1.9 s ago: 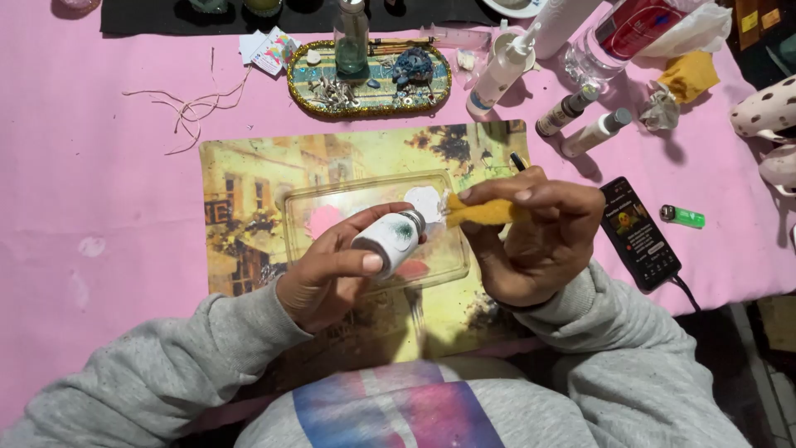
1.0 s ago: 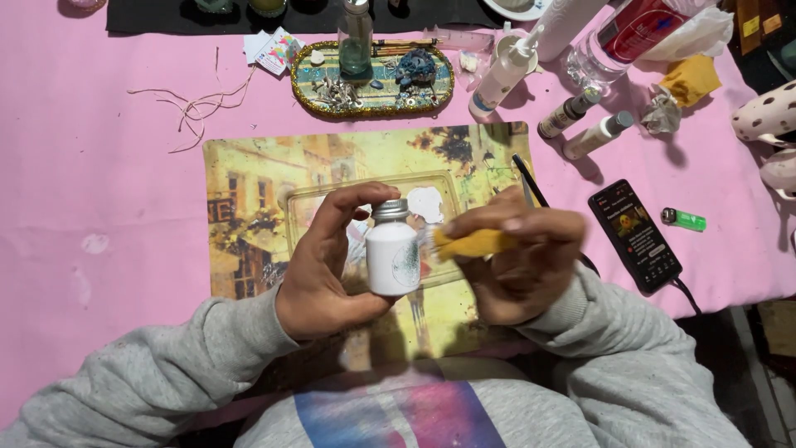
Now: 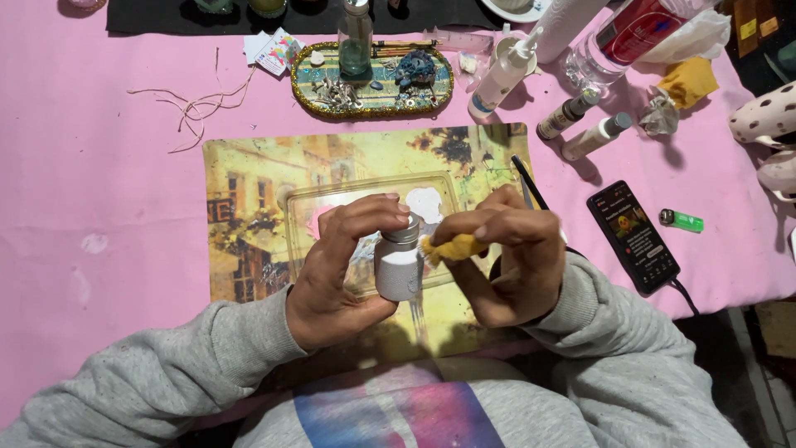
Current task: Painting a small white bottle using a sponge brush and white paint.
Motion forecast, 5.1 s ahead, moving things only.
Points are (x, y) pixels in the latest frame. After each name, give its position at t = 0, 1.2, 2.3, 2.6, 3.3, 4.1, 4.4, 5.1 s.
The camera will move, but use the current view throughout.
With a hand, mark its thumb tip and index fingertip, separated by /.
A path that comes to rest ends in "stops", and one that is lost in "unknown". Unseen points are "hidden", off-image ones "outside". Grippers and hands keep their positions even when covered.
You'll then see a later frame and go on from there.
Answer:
small white bottle with silver cap: (398, 261) (393, 265) (398, 252) (396, 244) (396, 243) (390, 235) stops
yellow sponge brush: (454, 249) (430, 251) (468, 236) (445, 234) (439, 259) (470, 236) (439, 242) (479, 210)
left hand: (391, 294)/(398, 223) (393, 294)/(409, 223) (394, 299)/(388, 201) (396, 297)/(393, 200) (388, 282)/(402, 203) (364, 239)/(406, 222) (364, 226)/(401, 216) (374, 232)/(411, 215)
right hand: (449, 253)/(488, 230) (433, 255)/(456, 235) (459, 243)/(509, 213) (444, 246)/(476, 209) (443, 266)/(463, 232) (453, 244)/(518, 222) (434, 246)/(475, 227) (463, 222)/(531, 189)

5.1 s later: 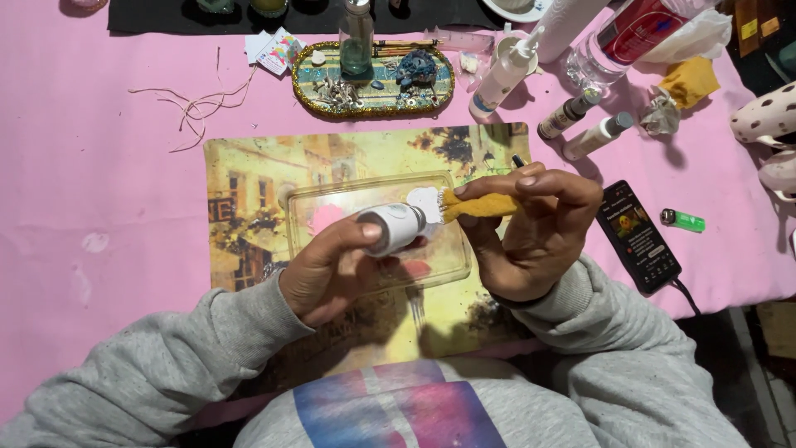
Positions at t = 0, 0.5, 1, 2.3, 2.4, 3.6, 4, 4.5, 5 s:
small white bottle with silver cap: (392, 228) (387, 221) (390, 223) (383, 229) (384, 228) (384, 241) (386, 243) (388, 242) (392, 241)
yellow sponge brush: (479, 207) (463, 223) (467, 244) (432, 250) (451, 240) (429, 229) (418, 229) (427, 224) (434, 223)
left hand: (373, 229)/(411, 212) (389, 256)/(364, 165) (388, 267)/(356, 163) (391, 273)/(360, 175) (392, 271)/(360, 174) (400, 280)/(378, 189) (391, 285)/(383, 192) stops
right hand: (462, 219)/(531, 185) (449, 234)/(506, 204) (457, 244)/(508, 227) (437, 249)/(441, 225) (447, 239)/(475, 217) (427, 240)/(450, 203) (422, 239)/(426, 206) (427, 232)/(444, 199) (430, 233)/(456, 195)

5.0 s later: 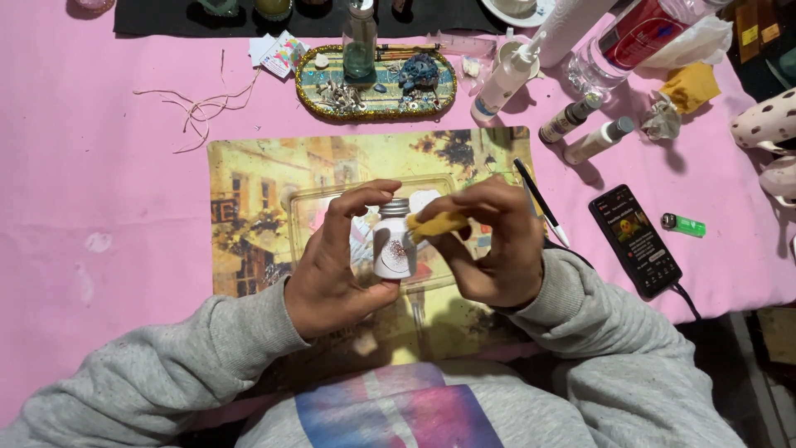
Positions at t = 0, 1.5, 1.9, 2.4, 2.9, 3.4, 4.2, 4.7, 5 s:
small white bottle with silver cap: (394, 241) (394, 245) (396, 243) (396, 237) (389, 233) (387, 229) (384, 235) (379, 229) (383, 225)
yellow sponge brush: (437, 224) (440, 224) (439, 222) (444, 233) (440, 242) (440, 242) (409, 230) (405, 251) (475, 212)
left hand: (396, 284)/(384, 194) (394, 289)/(387, 193) (397, 288)/(390, 189) (400, 283)/(379, 177) (411, 281)/(379, 181) (402, 275)/(373, 166) (392, 284)/(389, 171) (386, 276)/(378, 161) (389, 270)/(370, 159)
right hand: (433, 234)/(459, 196) (440, 234)/(469, 192) (439, 231)/(467, 191) (445, 237)/(469, 203) (439, 241)/(463, 220) (436, 245)/(464, 222) (413, 233)/(418, 205) (410, 256)/(410, 230) (464, 221)/(515, 196)

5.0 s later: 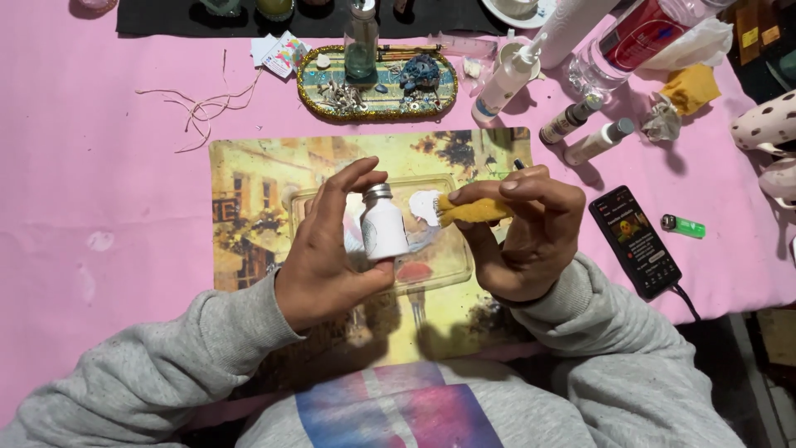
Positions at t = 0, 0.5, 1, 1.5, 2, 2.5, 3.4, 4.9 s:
small white bottle with silver cap: (382, 224) (387, 228) (377, 230) (379, 225) (378, 222) (374, 217) (381, 224) (417, 214)
yellow sponge brush: (474, 210) (486, 201) (486, 180) (436, 192) (429, 201) (475, 178) (421, 186) (440, 173)
left hand: (388, 270)/(369, 158) (386, 253)/(367, 169) (344, 233)/(395, 175) (345, 226)/(386, 172) (348, 220)/(373, 169) (350, 219)/(371, 159) (359, 225)/(354, 153) (386, 234)/(416, 211)
right hand: (463, 220)/(514, 194) (471, 217)/(523, 175) (474, 195)/(524, 155) (416, 251)/(465, 174) (413, 255)/(455, 170) (471, 192)/(506, 169) (411, 251)/(409, 204) (411, 252)/(417, 204)

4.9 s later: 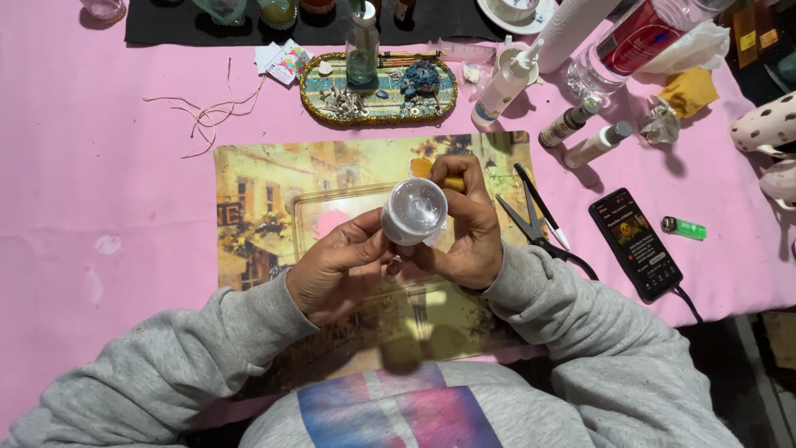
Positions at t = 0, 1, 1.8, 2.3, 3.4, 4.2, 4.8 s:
small white bottle with silver cap: (413, 215) (392, 182) (351, 131) (353, 133) (356, 133) (358, 132) (403, 208)
yellow sponge brush: (435, 174) (441, 188) (423, 187) (426, 193) (439, 198) (422, 192) (475, 199)
left hand: (382, 236)/(412, 213) (354, 207)/(387, 183) (325, 152)/(342, 143) (326, 152)/(342, 145) (327, 153)/(341, 144) (330, 152)/(343, 144) (368, 216)/(383, 193)
right hand: (408, 253)/(413, 205) (447, 190)/(444, 181) (421, 186)/(427, 179) (438, 196)/(428, 184) (447, 201)/(442, 191) (434, 198)/(426, 187) (495, 202)/(488, 193)

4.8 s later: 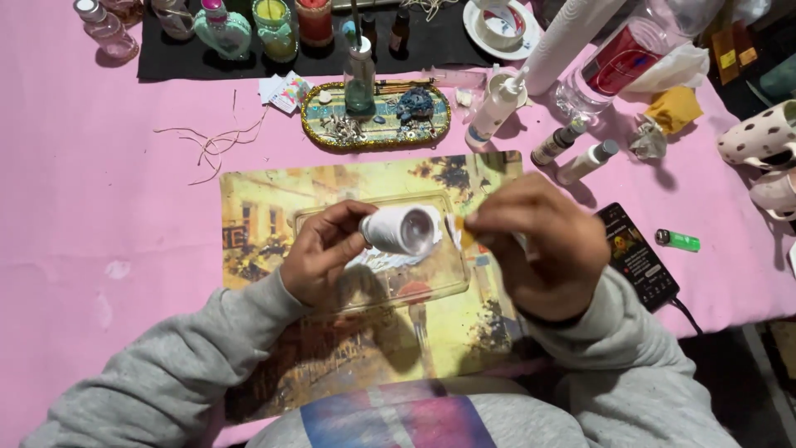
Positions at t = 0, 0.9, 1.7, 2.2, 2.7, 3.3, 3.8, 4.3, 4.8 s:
yellow sponge brush: (464, 225) (456, 230) (432, 230) (442, 239) (441, 242) (454, 245) (459, 232) (464, 231) (440, 228)
right hand: (483, 227)/(476, 220) (475, 232)/(464, 219) (455, 238)/(438, 225) (464, 229)/(447, 226) (471, 239)/(445, 229) (439, 251)/(447, 239) (443, 233)/(448, 226) (454, 231)/(456, 223) (449, 242)/(455, 226)

